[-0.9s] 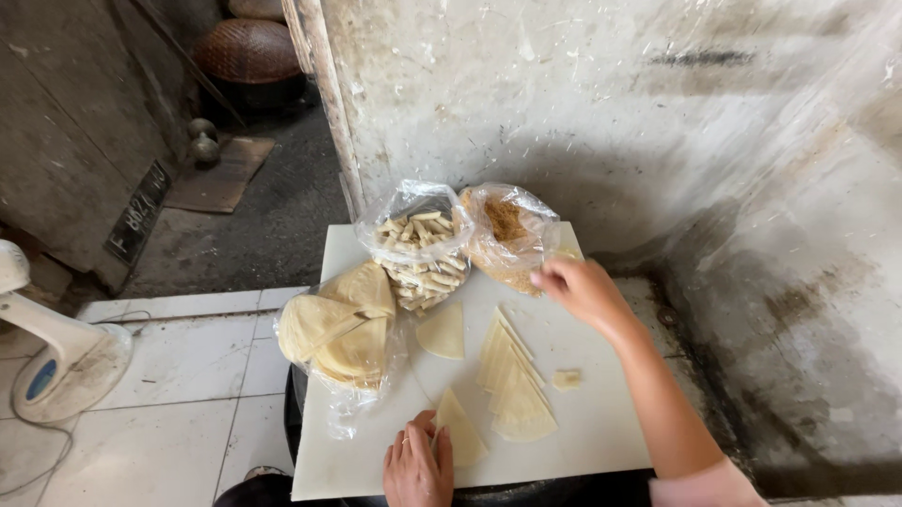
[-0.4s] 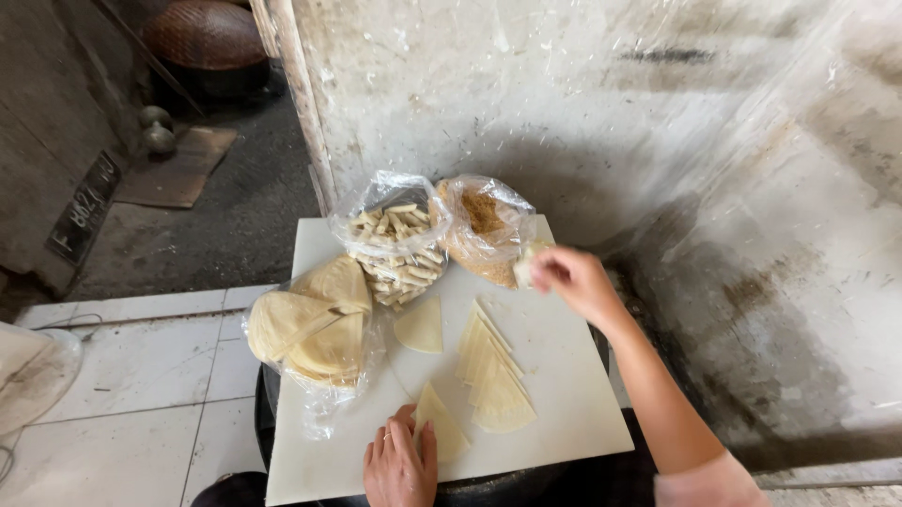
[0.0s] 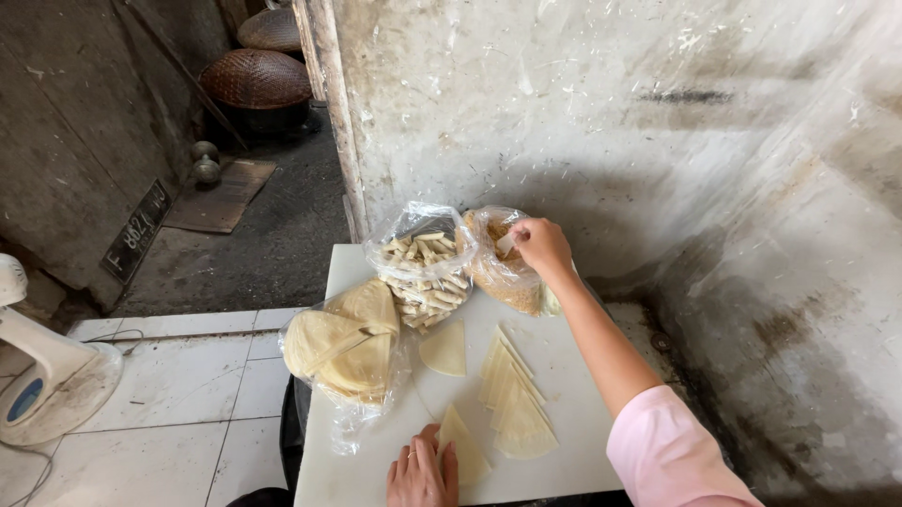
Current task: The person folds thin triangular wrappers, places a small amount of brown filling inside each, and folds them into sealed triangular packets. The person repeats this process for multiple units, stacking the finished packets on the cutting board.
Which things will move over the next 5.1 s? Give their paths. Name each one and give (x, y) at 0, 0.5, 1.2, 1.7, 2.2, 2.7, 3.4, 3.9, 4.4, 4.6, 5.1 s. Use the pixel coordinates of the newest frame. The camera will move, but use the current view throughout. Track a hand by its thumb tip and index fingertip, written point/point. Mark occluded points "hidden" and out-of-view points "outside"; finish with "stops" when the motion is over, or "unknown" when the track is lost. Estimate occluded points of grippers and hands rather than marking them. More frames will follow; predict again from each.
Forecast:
small pale scoop: (505, 244) (506, 241) (476, 426) (481, 426) (486, 426) (512, 409) stops
portion of brown filling: hidden (503, 244) (472, 428) (449, 459) (449, 459) (450, 458) (451, 458) hidden hidden hidden hidden
left hand: (449, 445)/(433, 429) (445, 447)/(429, 430) (434, 456)/(422, 433) (434, 471)/(423, 443) (434, 474)/(422, 441) (434, 487)/(434, 456) (435, 474)/(437, 465) (435, 469)/(435, 464) (435, 450)/(430, 448) (437, 463)/(437, 456) (442, 459)/(431, 457)
right hand: (515, 235)/(512, 234) (520, 237)/(515, 233) (490, 414)/(481, 408) (468, 451)/(458, 439) (496, 426)/(495, 402) (469, 465)/(478, 454) (468, 463)/(476, 455) (462, 459)/(465, 436) (455, 456)/(456, 447) (464, 466)/(460, 452) (465, 454)/(472, 444)

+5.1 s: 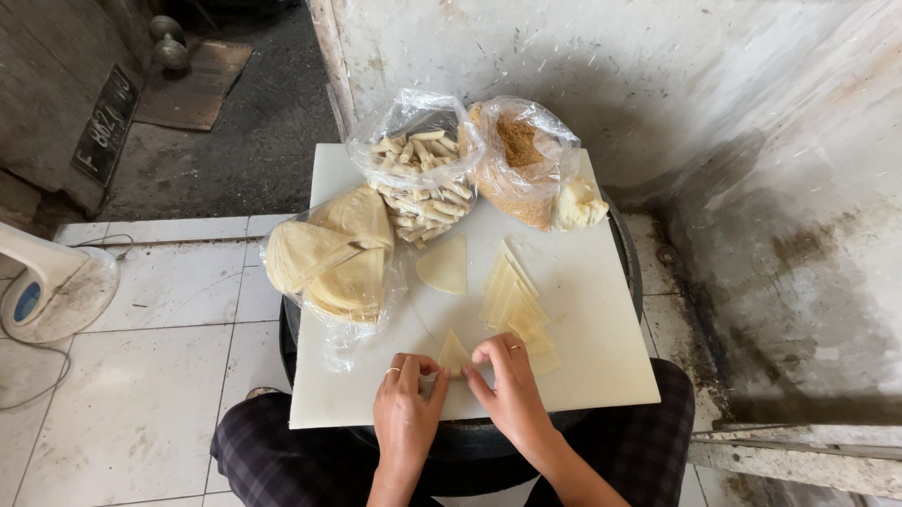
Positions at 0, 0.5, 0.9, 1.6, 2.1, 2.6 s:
thin triangular pastry wrapper: (454, 361) (450, 356) (451, 360) (442, 324) (466, 181) hidden
left hand: (443, 372)/(431, 370) (439, 363)/(431, 365) (441, 362)/(420, 352) (422, 358)/(405, 337) (425, 358)/(410, 342) (433, 356)/(424, 345)
right hand: (467, 368)/(476, 359) (466, 366)/(461, 361) (479, 392)/(461, 367) (468, 338)/(448, 316) (488, 197)/(493, 187) (629, 61)/(636, 38)

